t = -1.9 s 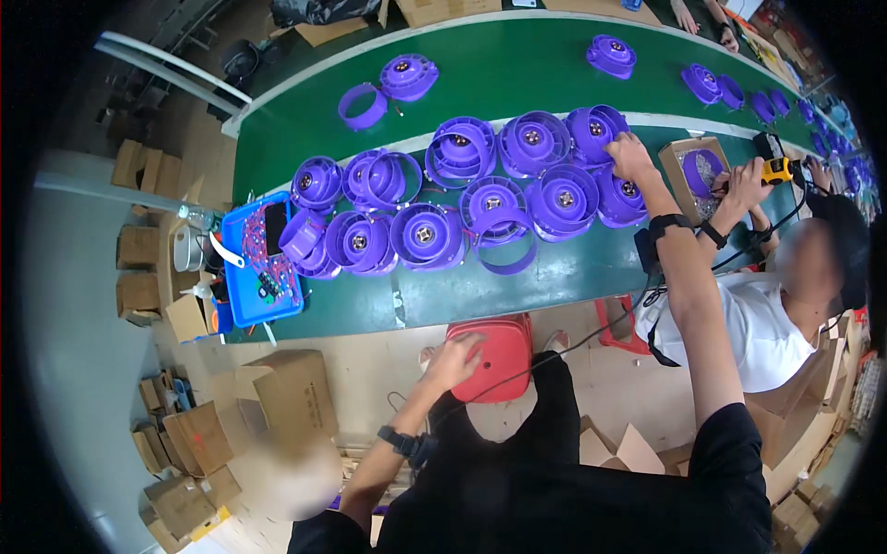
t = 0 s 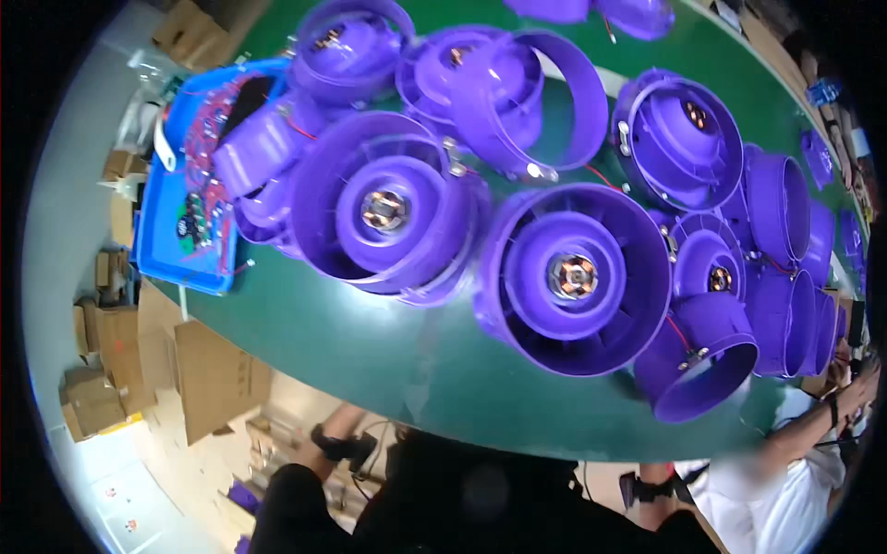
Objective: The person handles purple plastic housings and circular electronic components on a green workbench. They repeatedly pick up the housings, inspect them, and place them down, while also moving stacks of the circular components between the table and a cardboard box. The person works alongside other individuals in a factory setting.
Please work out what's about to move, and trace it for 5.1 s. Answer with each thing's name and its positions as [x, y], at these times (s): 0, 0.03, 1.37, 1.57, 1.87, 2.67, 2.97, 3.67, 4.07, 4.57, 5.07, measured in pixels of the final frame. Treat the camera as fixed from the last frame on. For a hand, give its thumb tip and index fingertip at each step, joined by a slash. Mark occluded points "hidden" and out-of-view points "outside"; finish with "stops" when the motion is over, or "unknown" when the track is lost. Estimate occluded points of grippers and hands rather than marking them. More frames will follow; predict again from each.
purple plastic ring housing with red wire: [353, 44] [353, 44] [353, 44] [353, 44] [353, 44] [353, 44] [353, 44] [353, 44] outside hidden [791, 133]

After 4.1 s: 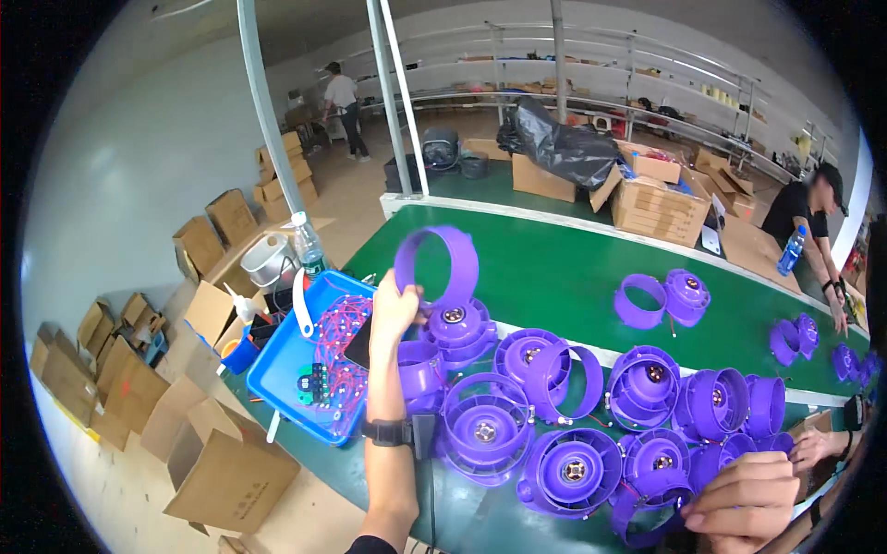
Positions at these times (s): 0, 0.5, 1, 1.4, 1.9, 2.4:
purple plastic ring housing with red wire: [437, 269] [622, 338] [635, 382] [634, 371] [660, 365] [646, 354]
left hand: [412, 287]/[410, 275] [536, 323]/[582, 242] [598, 400]/[618, 328] [640, 425]/[628, 295] [632, 412]/[627, 302] [592, 300]/[608, 312]
right hand: [702, 530]/[693, 519] [674, 467]/[730, 362] [684, 419]/[703, 363] [662, 425]/[671, 385] [686, 395]/[720, 333] [651, 412]/[719, 297]

